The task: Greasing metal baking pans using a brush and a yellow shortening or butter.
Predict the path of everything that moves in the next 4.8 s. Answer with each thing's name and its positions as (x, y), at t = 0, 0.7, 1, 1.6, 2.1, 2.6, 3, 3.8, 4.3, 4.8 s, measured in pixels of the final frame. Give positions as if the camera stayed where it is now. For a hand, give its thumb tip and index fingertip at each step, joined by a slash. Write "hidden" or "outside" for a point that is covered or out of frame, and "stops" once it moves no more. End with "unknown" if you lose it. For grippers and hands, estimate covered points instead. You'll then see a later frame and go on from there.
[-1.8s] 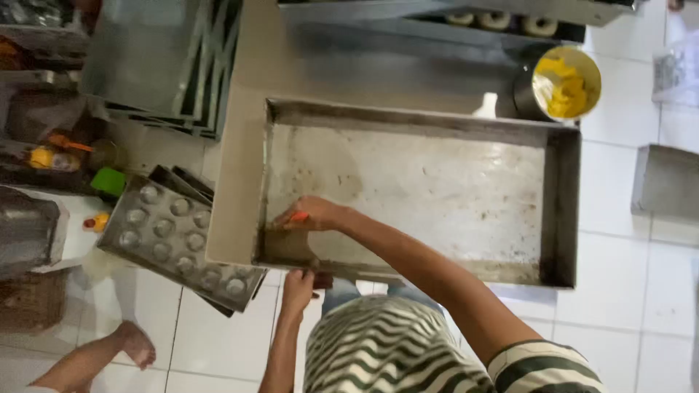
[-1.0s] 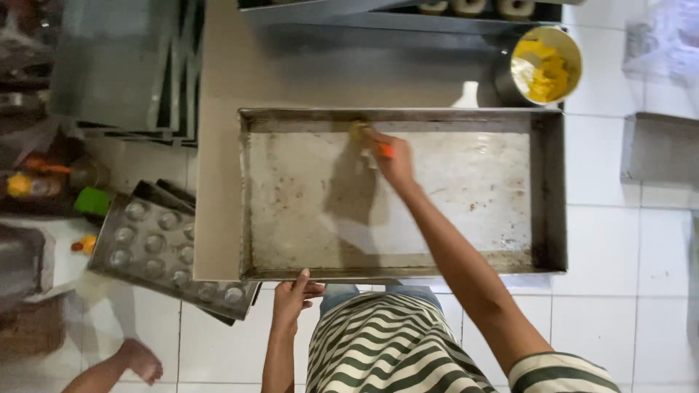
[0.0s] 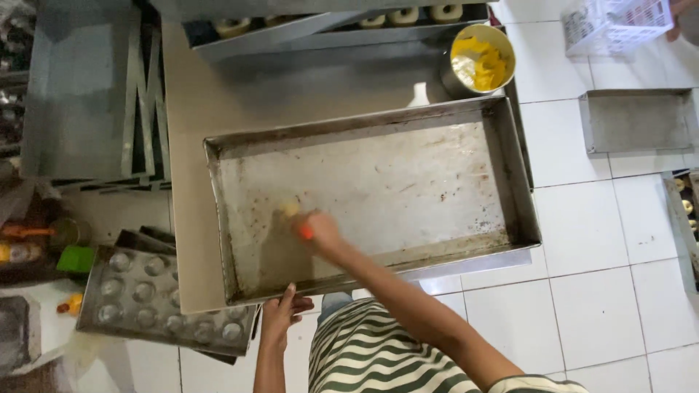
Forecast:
pastry brush with orange handle: (298, 221) (482, 178) (362, 218) (481, 202) (362, 243) (408, 253) (494, 231) (423, 171) (356, 235) (289, 209)
large metal baking pan with bent end: (369, 201) (365, 200) (366, 201) (361, 203) (359, 201) (354, 198) (355, 200) (363, 199) (368, 192) (366, 189)
left hand: (293, 283)/(303, 299) (294, 285)/(302, 296) (293, 284)/(302, 297) (291, 284)/(298, 298) (291, 282)/(298, 296) (281, 281)/(288, 288) (282, 284)/(294, 294) stops
right hand: (304, 235)/(303, 228) (473, 182)/(475, 177) (360, 231)/(360, 225) (478, 200)/(479, 189) (363, 254)/(363, 246) (405, 257)/(400, 248) (489, 240)/(489, 226) (420, 179)/(414, 168) (347, 249)/(347, 249) (304, 216)/(297, 209)

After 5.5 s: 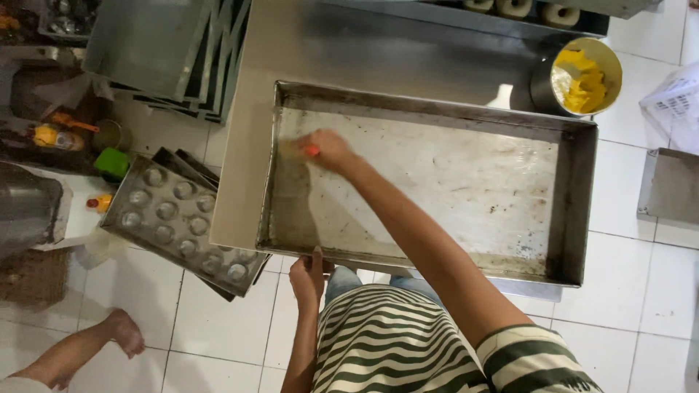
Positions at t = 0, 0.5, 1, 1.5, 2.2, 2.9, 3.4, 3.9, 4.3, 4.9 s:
pastry brush with orange handle: (300, 148) (367, 226) (490, 143) (479, 259) (532, 192) (551, 202) (405, 127) (329, 170) (558, 207) (296, 215)
large metal baking pan with bent end: (426, 183) (419, 183) (418, 186) (408, 185) (403, 181) (409, 183) (419, 185) stops
right hand: (293, 154)/(295, 147) (367, 233)/(358, 223) (489, 149)/(482, 145) (477, 272)/(469, 262) (523, 198)/(521, 186) (547, 207)/(545, 202) (400, 134)/(401, 135) (329, 176)/(327, 173) (553, 203)/(556, 195) (293, 232)/(289, 217)

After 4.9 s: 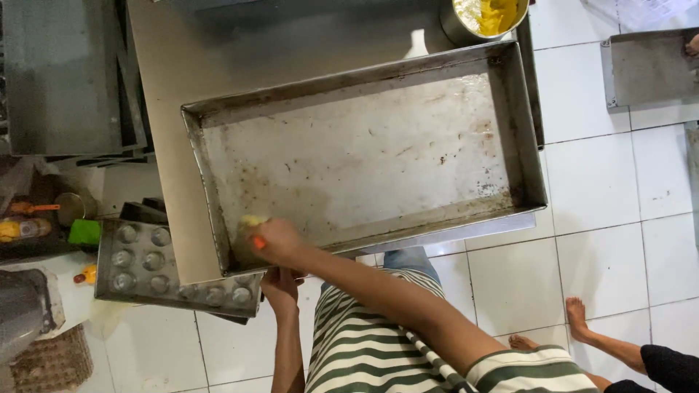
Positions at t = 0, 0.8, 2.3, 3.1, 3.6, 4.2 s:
pastry brush with orange handle: (256, 233) (512, 176) (492, 203) (540, 200) (659, 260) (544, 239)
large metal baking pan with bent end: (363, 160) (351, 160) (345, 159) (334, 164) (335, 167) (328, 171)
left hand: (282, 255)/(296, 267) (281, 257)/(297, 271) (276, 260)/(289, 271) (264, 260)/(277, 274) (271, 255)/(284, 270) (332, 277)/(331, 276)
right hand: (258, 251)/(250, 237) (505, 176)/(509, 169) (493, 203)/(489, 195) (539, 196)/(528, 187) (643, 247)/(648, 254) (541, 248)/(532, 241)

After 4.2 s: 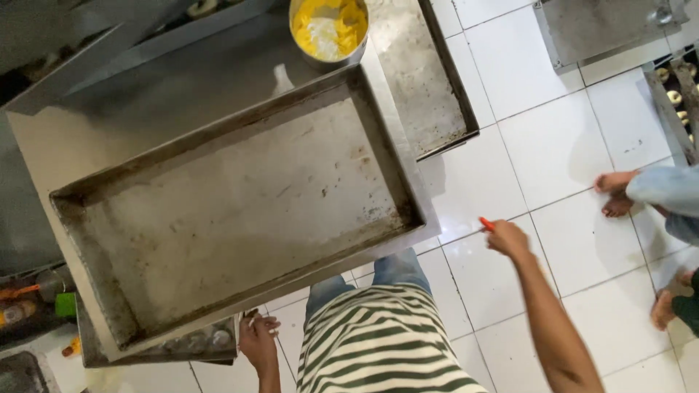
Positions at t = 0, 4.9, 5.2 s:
pastry brush with orange handle: (494, 228) (432, 176) (440, 174)
large speckled metal baking pan: (417, 79) (417, 62) (428, 65)
right hand: (490, 239)/(483, 232) (431, 158)/(429, 165) (439, 154)/(436, 161)

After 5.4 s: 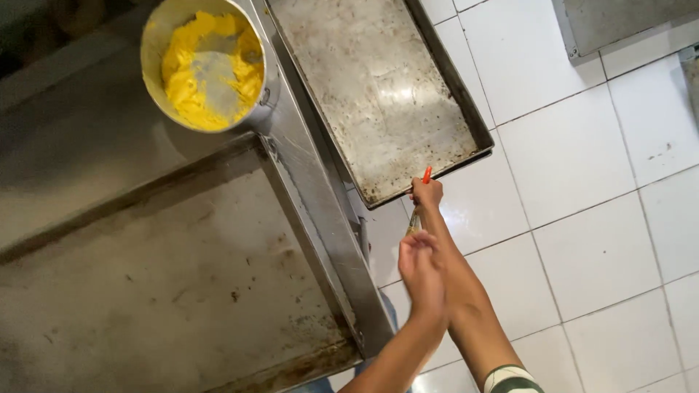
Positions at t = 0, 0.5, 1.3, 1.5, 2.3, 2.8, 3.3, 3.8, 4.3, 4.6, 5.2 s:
pastry brush with orange handle: (421, 201) (426, 210) (430, 198) (443, 202) (493, 217) (534, 269) (612, 392) outside (570, 365) (472, 345) (427, 330)
large speckled metal baking pan: (377, 87) (386, 96) (391, 89) (395, 90) (422, 104) (490, 96) (595, 152) (433, 160) (236, 245) (202, 283) (199, 308)
left hand: (427, 249)/(429, 240) (387, 213)/(393, 217) (382, 210)/(388, 208) (378, 205)/(387, 202) (374, 167)/(362, 158) (409, 171)/(390, 146) (478, 189)/(459, 160) outside outside outside outside
right hand: (416, 180)/(415, 188) (417, 189)/(418, 193) (426, 173)/(425, 183) (439, 172)/(438, 179) (489, 192)/(485, 205) (538, 234)/(532, 252) (628, 355)/(628, 382) outside (544, 339)/(546, 354) (441, 317)/(455, 332) (387, 301)/(415, 322)

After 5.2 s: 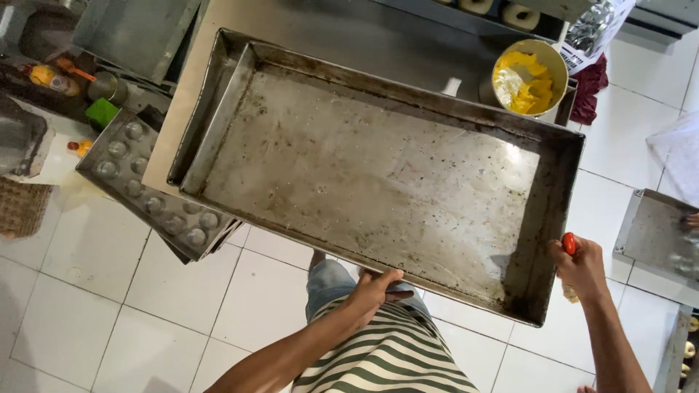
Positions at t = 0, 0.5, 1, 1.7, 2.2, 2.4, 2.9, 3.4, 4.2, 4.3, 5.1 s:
pastry brush with orange handle: (570, 265) (572, 262) (574, 266) (606, 97) (571, 105) (565, 105) (606, 98) (546, 178) (425, 155) (445, 152) (460, 150)
left hand: (398, 272)/(391, 266) (351, 247)/(352, 255) (234, 169)/(189, 152) (232, 169)/(193, 155) (233, 171)/(196, 157) (232, 170)/(196, 156) (234, 169)/(196, 154) (262, 178)/(237, 151) (275, 186)/(260, 162) (275, 187)/(260, 164) (268, 190)/(261, 170)
right hand: (554, 241)/(563, 260) (555, 243)/(559, 258) (564, 255)/(571, 263) (615, 74)/(611, 80) (567, 92)/(571, 93) (563, 97)/(564, 97) (610, 87)/(607, 84) (551, 175)/(543, 160) (420, 167)/(408, 157) (431, 165)/(422, 160) (458, 147)/(459, 138)

